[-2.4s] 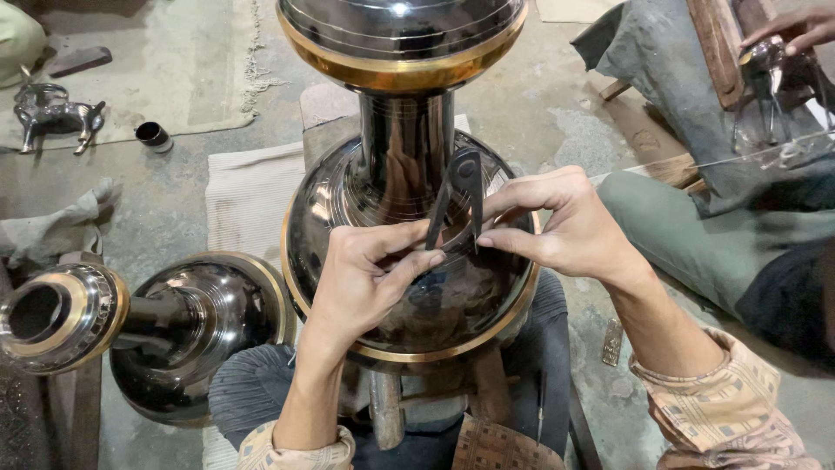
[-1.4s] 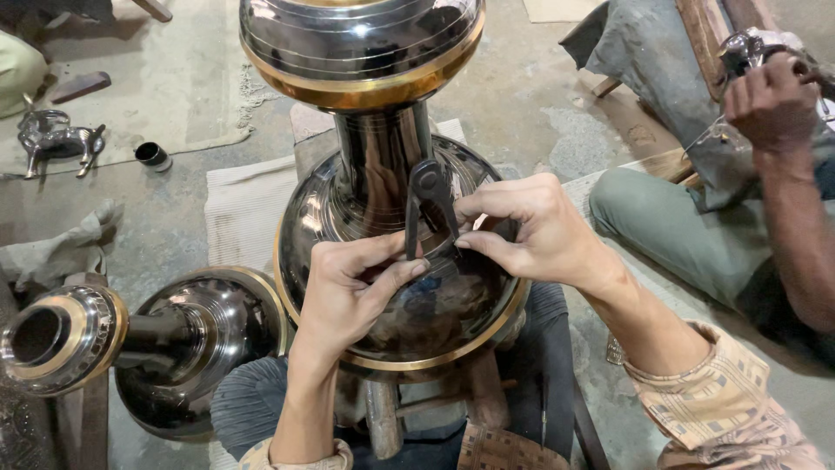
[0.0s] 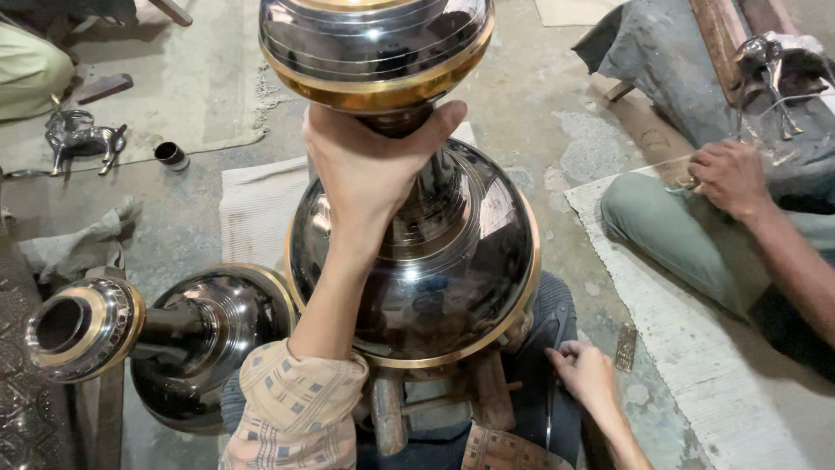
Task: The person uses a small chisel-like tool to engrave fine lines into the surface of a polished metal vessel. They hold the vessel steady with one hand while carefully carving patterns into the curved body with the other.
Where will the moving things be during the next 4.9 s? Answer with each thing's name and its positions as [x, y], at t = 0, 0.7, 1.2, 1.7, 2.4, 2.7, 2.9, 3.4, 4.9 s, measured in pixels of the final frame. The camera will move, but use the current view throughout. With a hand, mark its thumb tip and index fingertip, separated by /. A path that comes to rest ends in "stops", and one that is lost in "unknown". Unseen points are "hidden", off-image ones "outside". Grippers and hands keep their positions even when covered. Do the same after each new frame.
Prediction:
dark-handled engraving tool: [549, 411] [580, 372] [505, 282] [491, 281] [485, 280] [480, 284] [481, 286] [479, 289] [489, 298]
left hand: [455, 112]/[399, 62] [439, 143]/[420, 85] [315, 227]/[307, 197] [327, 329]/[324, 320] [332, 333]/[333, 329] stops
right hand: [551, 354]/[562, 362] [574, 372]/[578, 367] [475, 302]/[485, 261] [454, 279]/[458, 262] [455, 279]/[459, 276] [454, 279]/[458, 277] [455, 282]/[458, 281] stops

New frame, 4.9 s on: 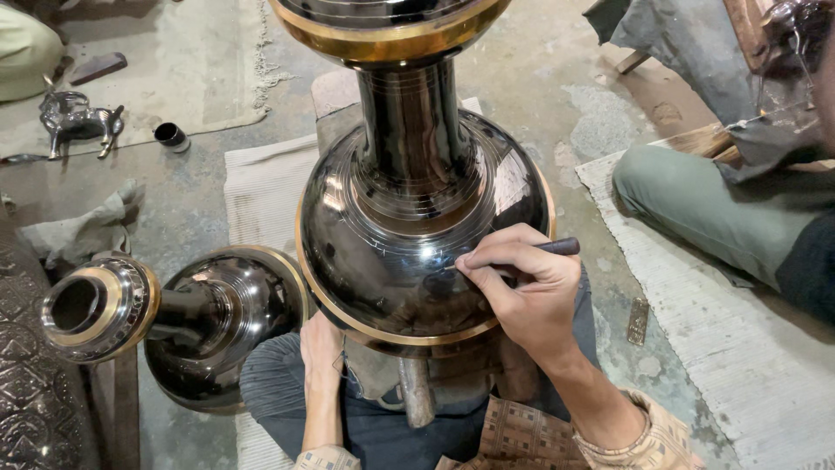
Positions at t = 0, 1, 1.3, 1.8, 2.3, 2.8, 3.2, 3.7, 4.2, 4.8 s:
dark-handled engraving tool: [515, 256] [517, 273] [517, 273] [519, 284] [520, 293] [523, 300] [521, 310] [523, 317] [534, 311] [544, 292]
left hand: [337, 314]/[338, 313] [336, 315]/[336, 312] [337, 314]/[337, 307] [337, 312]/[336, 308] [339, 313]/[337, 308] [339, 313]/[341, 303] [337, 317]/[340, 309] [335, 315]/[338, 310] [319, 177]/[283, 113] [473, 71]/[439, 17]
right hand: [464, 261]/[468, 262] [469, 276]/[472, 281] [468, 278]/[473, 283] [469, 289]/[475, 295] [470, 296]/[478, 306] [474, 306]/[482, 314] [476, 314]/[480, 325] [478, 324]/[484, 331] [486, 325]/[495, 332] [501, 303]/[510, 303]

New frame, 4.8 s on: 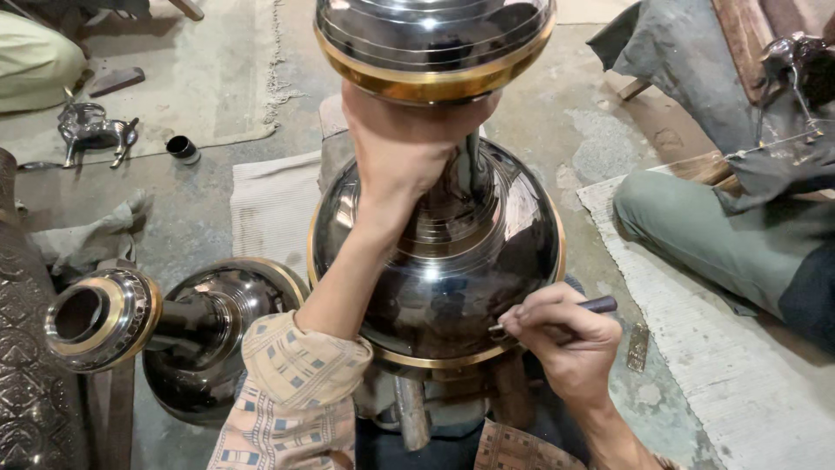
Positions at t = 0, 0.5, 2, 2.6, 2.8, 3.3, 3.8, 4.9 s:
dark-handled engraving tool: [556, 315] [541, 273] [535, 270] [534, 275] [536, 278] [535, 288] [535, 296] [539, 325]
left hand: [493, 98]/[461, 44] [489, 110]/[438, 56] [465, 170]/[411, 98] [463, 169]/[407, 93] stops
right hand: [512, 324]/[521, 325] [492, 285]/[498, 271] [479, 277]/[484, 276] [480, 284]/[485, 287] [481, 288]/[486, 291] [483, 298]/[489, 304] [483, 301]/[489, 310] [489, 329]/[496, 338]

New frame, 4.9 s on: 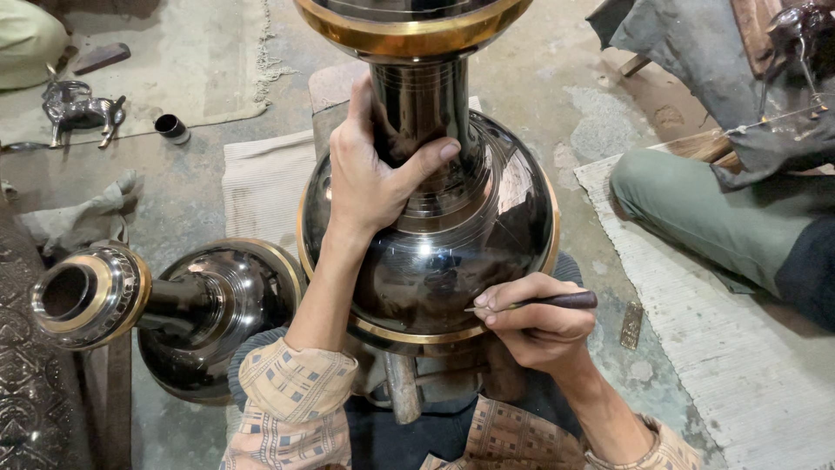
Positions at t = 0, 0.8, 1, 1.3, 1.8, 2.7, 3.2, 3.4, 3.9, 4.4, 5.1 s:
dark-handled engraving tool: [534, 304] [545, 307] [552, 299] [548, 267] [528, 239] [526, 242] [526, 244] [526, 244] [525, 246] [526, 249] [526, 259]
left hand: [457, 143]/[403, 67] [475, 118]/[443, 48] [482, 92]/[439, 40] [479, 96]/[395, 39] [461, 139]/[403, 72] stops
right hand: [485, 309]/[491, 317] [496, 319]/[510, 327] [504, 310]/[518, 314] [499, 277]/[509, 282] [467, 254]/[474, 251] [470, 252]/[473, 252] [469, 250]/[474, 250] [470, 254]/[475, 253] [472, 254]/[475, 254] [472, 257]/[475, 257] [476, 269]/[479, 274]

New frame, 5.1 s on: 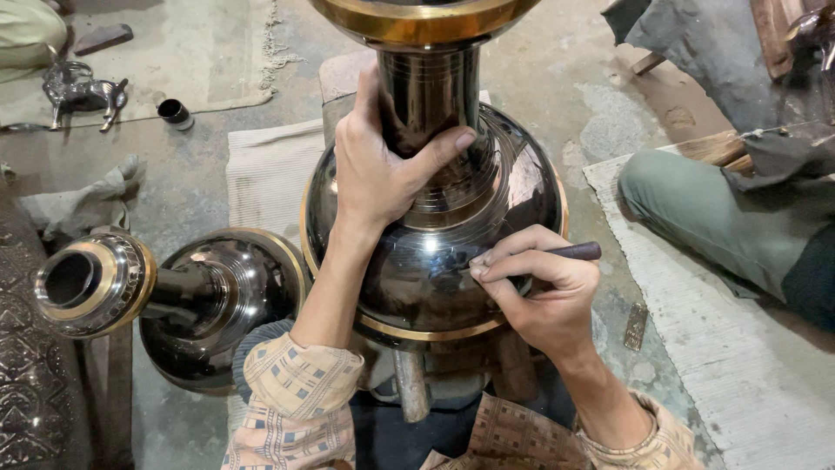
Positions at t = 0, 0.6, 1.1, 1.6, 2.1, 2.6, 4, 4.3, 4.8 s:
dark-handled engraving tool: [534, 260] [533, 268] [533, 272] [533, 281] [532, 291] [533, 301] [533, 307] [542, 309] [541, 306]
left hand: [472, 134]/[418, 63] [472, 131]/[418, 67] [469, 132]/[416, 66] [468, 129]/[416, 66] [465, 130]/[416, 67] [466, 128]/[416, 67] [466, 132]/[426, 53] [475, 98]/[448, 30] [475, 89]/[452, 17]
right hand: [481, 268]/[485, 273] [481, 275]/[490, 283] [482, 279]/[488, 287] [481, 286]/[489, 297] [480, 297]/[489, 305] [483, 307]/[491, 316] [485, 311]/[494, 320] [495, 317]/[505, 327] [491, 313]/[503, 323]

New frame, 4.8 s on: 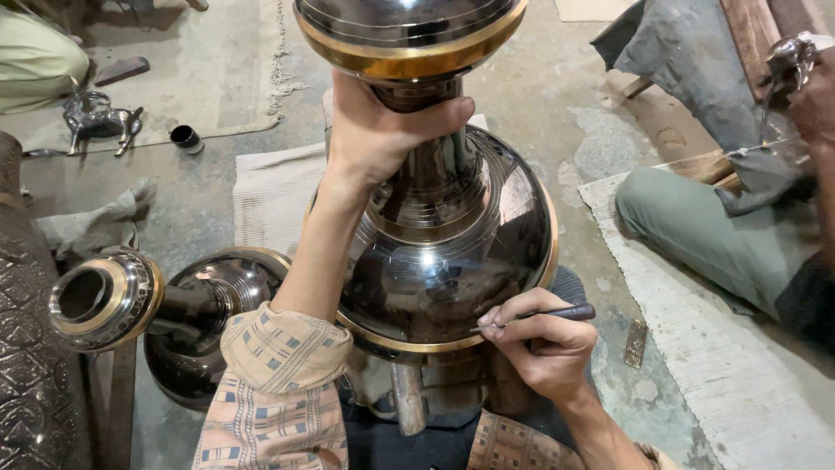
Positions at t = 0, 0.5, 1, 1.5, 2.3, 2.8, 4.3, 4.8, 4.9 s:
dark-handled engraving tool: [535, 320] [535, 321] [545, 280] [525, 242] [525, 248] [524, 251] [524, 257] stops
left hand: [463, 113]/[440, 47] [463, 114]/[442, 57] [465, 72]/[417, 51] [465, 123]/[406, 57] [463, 126]/[414, 62] [465, 123]/[415, 67] [461, 122]/[413, 66] [459, 119]/[409, 63] [459, 118]/[406, 63]
right hand: [487, 327]/[498, 336] [487, 330]/[501, 339] [500, 287]/[509, 293] [468, 260]/[476, 262] [467, 261]/[475, 265] [469, 264]/[476, 266] [473, 270]/[478, 275] [474, 273]/[480, 279] [475, 274]/[480, 282]

